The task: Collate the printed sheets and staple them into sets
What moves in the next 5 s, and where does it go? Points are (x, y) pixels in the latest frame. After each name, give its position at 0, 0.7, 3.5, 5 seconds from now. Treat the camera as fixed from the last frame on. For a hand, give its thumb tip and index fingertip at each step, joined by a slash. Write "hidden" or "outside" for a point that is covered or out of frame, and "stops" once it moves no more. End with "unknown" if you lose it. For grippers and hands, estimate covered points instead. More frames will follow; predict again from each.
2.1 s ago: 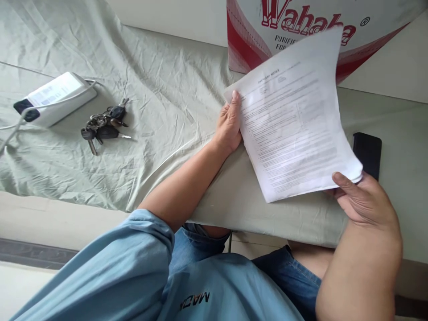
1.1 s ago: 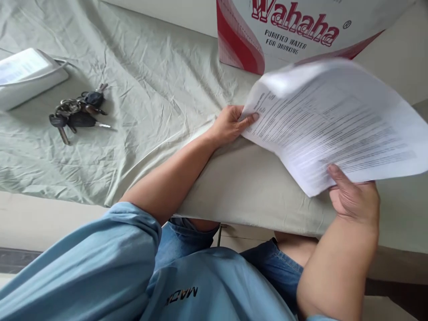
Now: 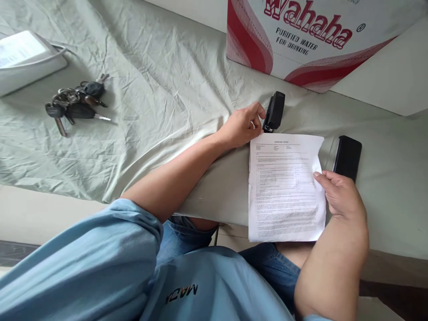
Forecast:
stack of printed sheets: (286, 188) (288, 182) (280, 170) (282, 160)
left hand: (255, 134)/(263, 122) (256, 128)/(262, 112) (277, 132)/(254, 137) (274, 120)/(263, 124)
right hand: (307, 171)/(313, 177) (311, 166)/(318, 172) (348, 166)/(361, 167) (323, 160)/(325, 150)

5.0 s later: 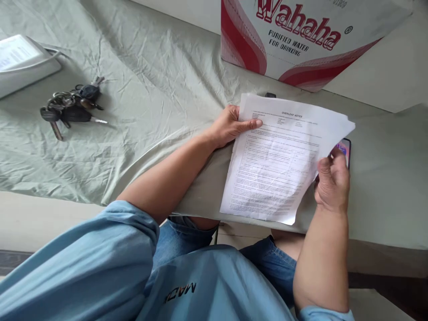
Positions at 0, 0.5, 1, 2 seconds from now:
stack of printed sheets: (278, 158) (282, 153) (290, 152) (290, 152)
left hand: (269, 120)/(259, 124) (262, 101)/(260, 121) (266, 111)/(255, 126) (253, 94)/(264, 112)
right hand: (318, 157)/(320, 148) (309, 152)/(308, 162) (330, 149)/(335, 155) (325, 148)/(335, 152)

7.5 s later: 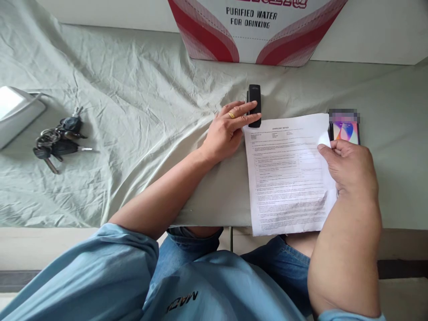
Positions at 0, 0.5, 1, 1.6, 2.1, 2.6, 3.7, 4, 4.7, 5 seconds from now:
stack of printed sheets: (290, 175) (291, 191) (289, 160) (291, 154) (284, 156) (283, 158) (272, 146) (271, 130) (325, 114) (323, 103)
left hand: (241, 131)/(261, 120) (245, 121)/(251, 104) (258, 119)/(243, 128) (231, 96)/(236, 114) (234, 100)/(244, 113) (233, 101)/(245, 110) (226, 93)/(234, 95) (216, 86)/(224, 89) (234, 113)/(226, 104) (228, 106)/(226, 102)
right hand: (317, 148)/(323, 157) (309, 165)/(317, 165) (314, 139)/(327, 131) (332, 129)/(338, 138) (321, 132)/(330, 144) (325, 132)/(331, 135) (301, 147)/(313, 133) (303, 162)/(316, 140) (370, 156)/(401, 134) (335, 166)/(378, 127)

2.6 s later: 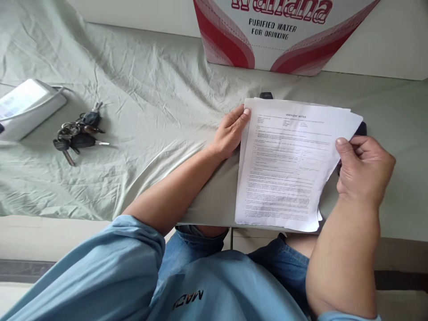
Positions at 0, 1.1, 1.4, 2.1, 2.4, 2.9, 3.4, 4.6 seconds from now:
stack of printed sheets: (292, 163) (282, 150) (281, 135) (339, 124) (338, 114) (322, 127) (282, 180) (297, 171)
left hand: (249, 105)/(258, 114) (242, 97)/(248, 99) (232, 90)/(238, 93) (247, 117)/(240, 108) (244, 110)/(241, 106) (250, 102)/(237, 113) (259, 141)/(254, 136) (271, 121)/(249, 133)
right hand: (335, 141)/(340, 144) (311, 154)/(322, 141) (311, 168)/(324, 147) (381, 166)/(410, 147) (346, 174)/(388, 140) (325, 175)/(334, 151) (328, 174)/(322, 153) (325, 147)/(325, 152)

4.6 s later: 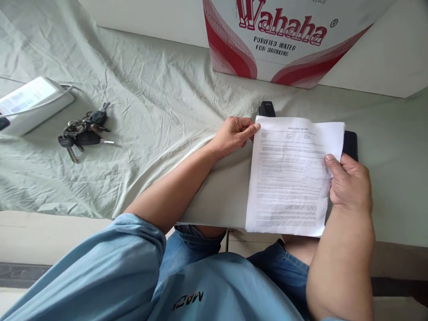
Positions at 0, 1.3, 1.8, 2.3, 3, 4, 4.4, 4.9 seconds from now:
stack of printed sheets: (294, 176) hidden (294, 195) (291, 180) (285, 187) (284, 172) (272, 161) (281, 161)
left hand: (271, 129)/(249, 138) (251, 137)/(271, 127) (256, 133)/(267, 123) (266, 143)/(244, 142) (258, 145)/(244, 144) (266, 131)/(250, 130) (258, 116)/(251, 128) (252, 104)/(249, 129)

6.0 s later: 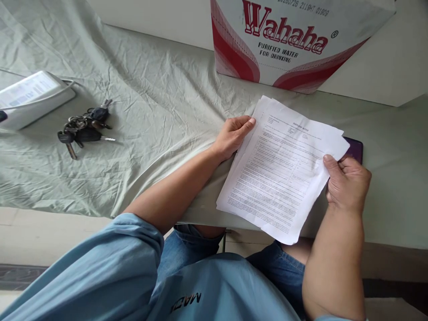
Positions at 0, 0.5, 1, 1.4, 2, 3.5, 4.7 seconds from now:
stack of printed sheets: (281, 168) (278, 163) (277, 164) (270, 159) (294, 113) (311, 149) (281, 197)
left hand: (265, 115)/(251, 134) (263, 113)/(251, 135) (264, 115)/(252, 135) (259, 114)/(254, 130) (243, 100)/(245, 102) unknown
right hand: (320, 155)/(325, 158) (330, 150)/(337, 156) (330, 143)/(334, 153) (317, 144)/(325, 144) (316, 164)/(327, 156) (307, 189)/(310, 168) (300, 167)/(301, 173)

